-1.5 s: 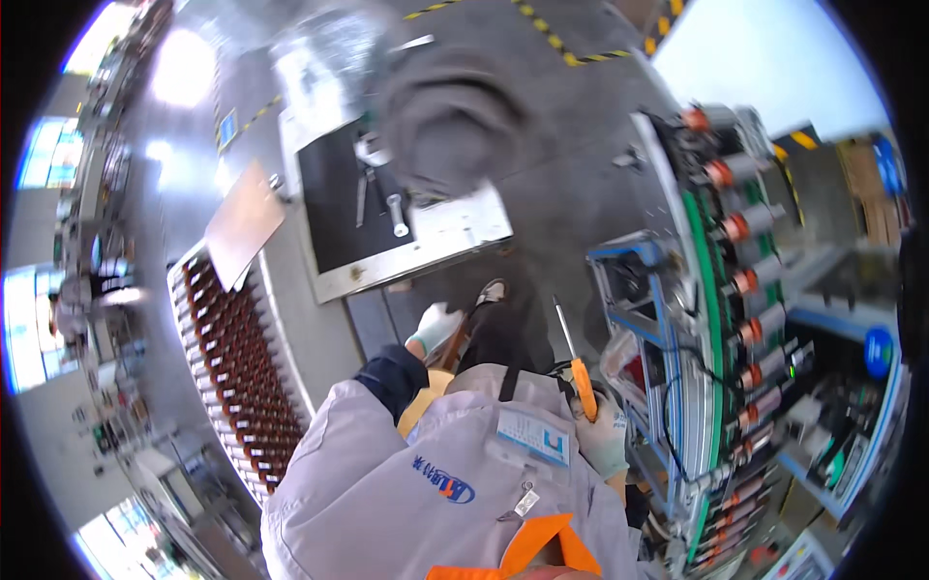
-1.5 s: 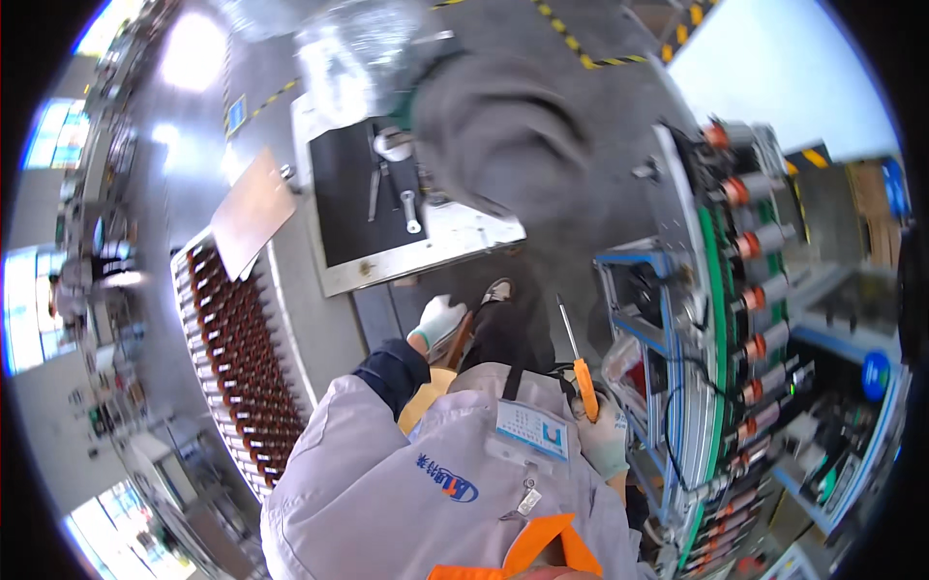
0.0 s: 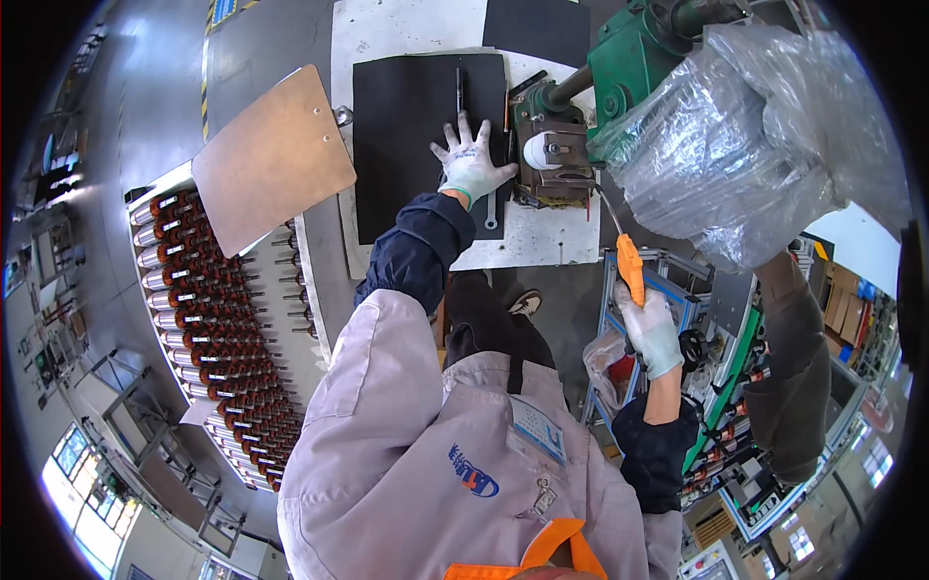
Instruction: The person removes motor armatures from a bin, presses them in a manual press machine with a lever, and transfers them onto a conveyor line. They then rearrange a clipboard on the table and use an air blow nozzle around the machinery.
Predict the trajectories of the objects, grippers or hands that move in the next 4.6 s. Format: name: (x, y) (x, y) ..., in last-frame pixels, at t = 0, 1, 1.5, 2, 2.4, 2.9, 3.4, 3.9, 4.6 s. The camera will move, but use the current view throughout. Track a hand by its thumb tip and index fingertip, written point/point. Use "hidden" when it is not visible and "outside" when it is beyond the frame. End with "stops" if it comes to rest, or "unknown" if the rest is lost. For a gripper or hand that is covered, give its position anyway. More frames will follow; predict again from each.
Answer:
orange-handled screwdriver: (624, 246) (630, 254) (613, 260) (595, 278) (571, 309) (577, 346) (597, 348) (581, 331) (563, 326)
right hand: (618, 283)/(628, 303) (622, 284)/(633, 303) (611, 289)/(622, 303) (591, 318)/(604, 322) (575, 350)/(588, 336) (574, 381)/(583, 369) (578, 366)/(583, 354) (572, 359)/(581, 342) (559, 353)/(566, 340)

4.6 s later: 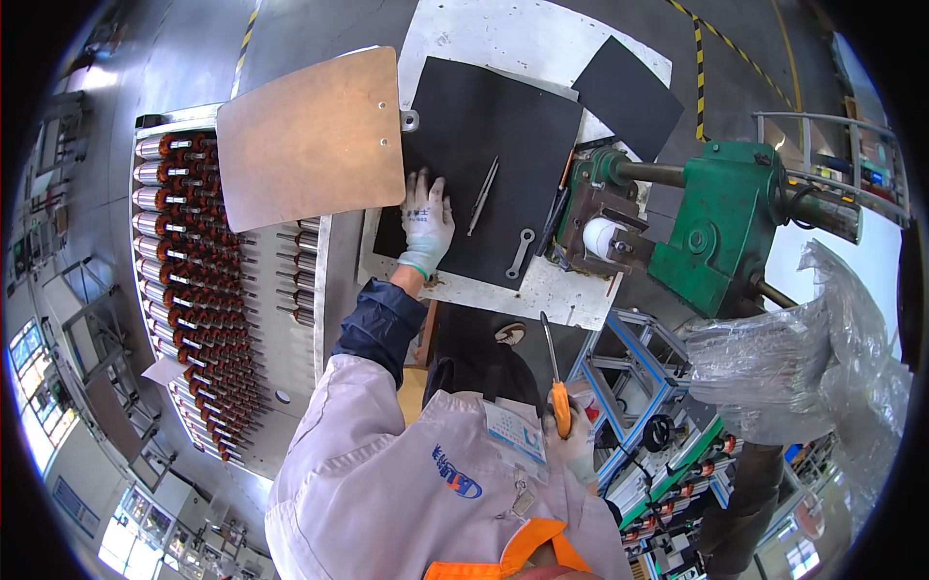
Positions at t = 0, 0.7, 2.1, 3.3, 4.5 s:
orange-handled screwdriver: (557, 391) (534, 396) (580, 428) (571, 433) (500, 515)
left hand: (441, 198)/(436, 177) (500, 223)/(503, 193) (500, 224)/(505, 197) (499, 220)/(504, 188) (576, 412)/(578, 399)
right hand: (547, 416)/(556, 404) (522, 422)/(533, 407) (568, 453)/(575, 454) (555, 457)/(567, 453) (487, 527)/(494, 522)

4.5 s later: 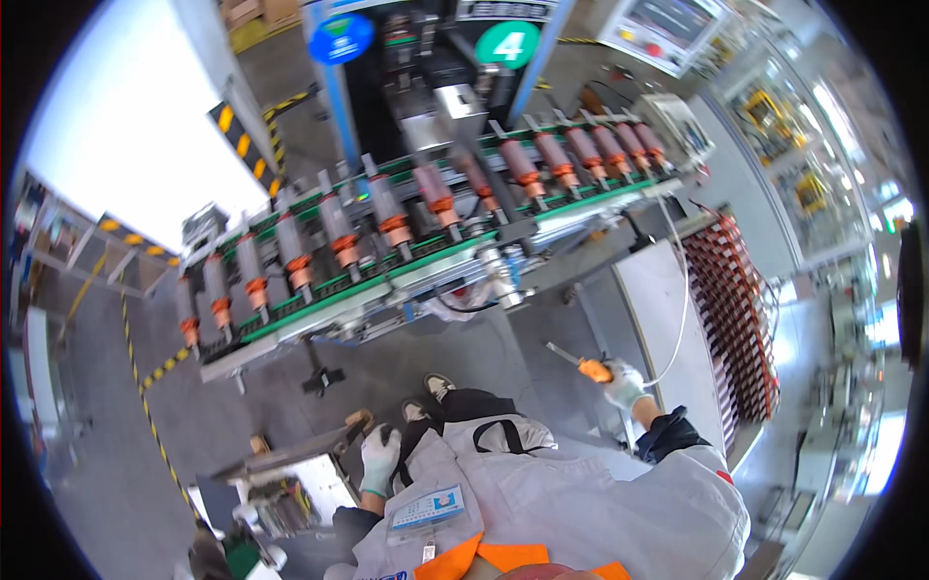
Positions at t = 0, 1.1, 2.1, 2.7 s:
orange-handled screwdriver: (586, 367) (587, 62) (532, 77) hidden
left hand: (396, 430)/(389, 425) (490, 428)/(490, 431) (548, 400)/(544, 408) (828, 478)/(828, 468)
right hand: (607, 377)/(602, 363) (567, 64)/(570, 59) (532, 71)/(527, 70) (599, 346)/(582, 345)

